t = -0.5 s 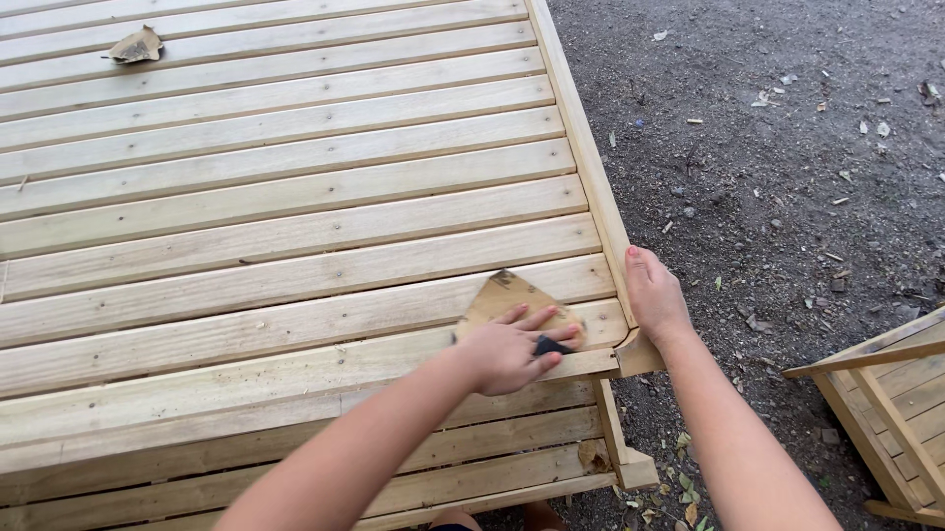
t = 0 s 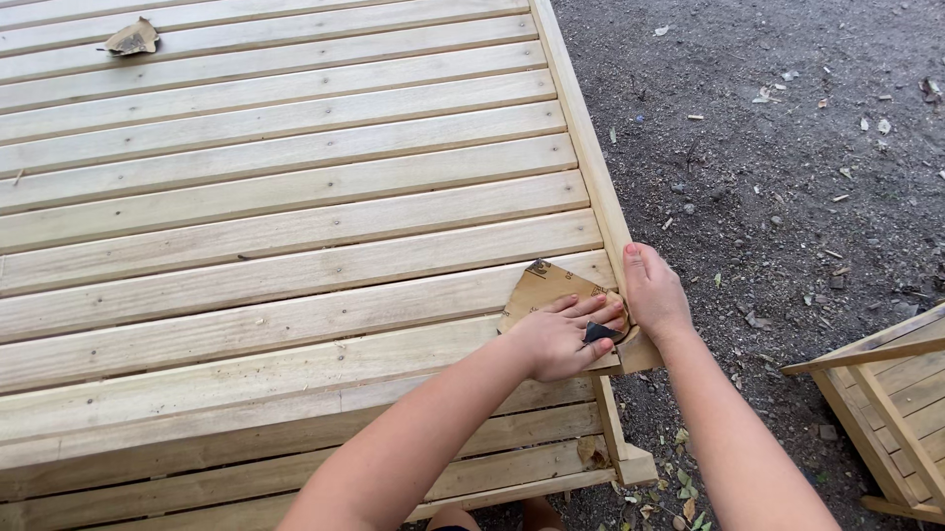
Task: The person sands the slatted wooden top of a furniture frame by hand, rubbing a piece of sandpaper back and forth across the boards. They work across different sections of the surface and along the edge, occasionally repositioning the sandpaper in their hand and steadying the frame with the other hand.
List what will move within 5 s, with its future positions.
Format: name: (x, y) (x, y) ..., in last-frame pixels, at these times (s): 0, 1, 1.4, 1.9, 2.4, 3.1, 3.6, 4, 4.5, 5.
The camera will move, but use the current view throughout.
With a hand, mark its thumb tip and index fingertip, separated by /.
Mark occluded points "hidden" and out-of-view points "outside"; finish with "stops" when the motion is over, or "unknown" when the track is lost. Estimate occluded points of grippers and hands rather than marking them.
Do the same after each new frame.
tan sandpaper sheet with a folded black corner: (561, 302) (371, 328) (492, 307) (319, 346) (467, 325) (573, 317) (569, 318) (411, 344) (551, 318) (560, 312)
left hand: (611, 345)/(622, 320) (406, 365)/(436, 347) (530, 351)/(554, 342) (346, 373)/(384, 361) (499, 357)/(528, 346) (620, 341)/(621, 343) (607, 350)/(631, 345) (446, 373)/(478, 359) (591, 355)/(613, 337) (612, 349)/(632, 337)
right hand: (632, 248)/(630, 250) (636, 244)/(638, 245) (610, 258)/(622, 240) (547, 267)/(553, 250) (552, 278)/(554, 265) (660, 280)/(665, 273) (645, 282)/(657, 275) stops

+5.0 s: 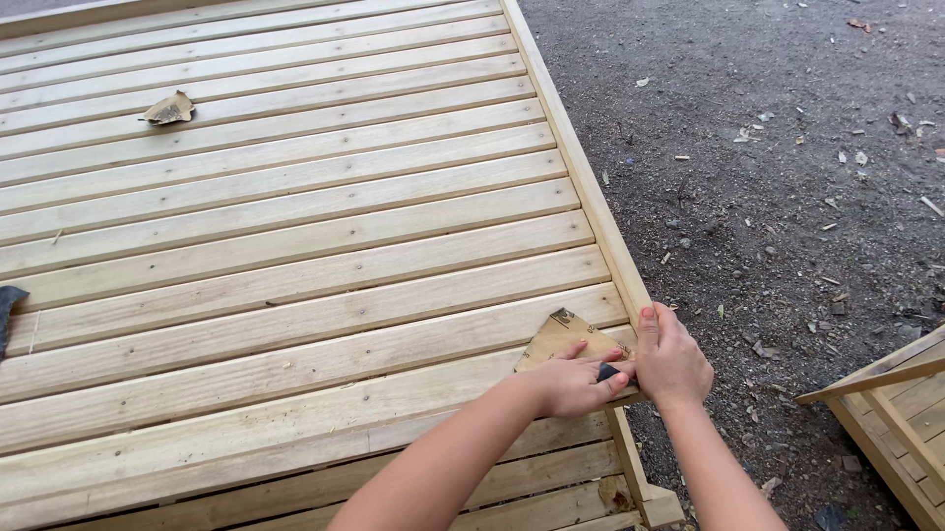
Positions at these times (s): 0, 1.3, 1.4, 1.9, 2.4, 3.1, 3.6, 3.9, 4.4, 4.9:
tan sandpaper sheet with a folded black corner: (573, 347) (576, 339) (577, 337) (577, 333) (549, 343) (571, 340) (569, 331) (552, 340) (337, 390) (468, 359)
left hand: (627, 380)/(645, 368) (627, 370)/(630, 347) (635, 362)/(637, 335) (634, 355)/(635, 325) (604, 373)/(611, 352) (629, 363)/(631, 343) (623, 353)/(631, 335) (606, 364)/(613, 345) (374, 409)/(397, 394) (509, 384)/(522, 367)
right hand: (649, 311)/(656, 306) (672, 315)/(658, 310) (681, 315)/(659, 310) (673, 313)/(656, 309) (661, 312)/(652, 308) (653, 312)/(648, 308) (651, 310)/(647, 306) (659, 306)/(656, 302) (581, 317)/(597, 296) (599, 314)/(622, 290)

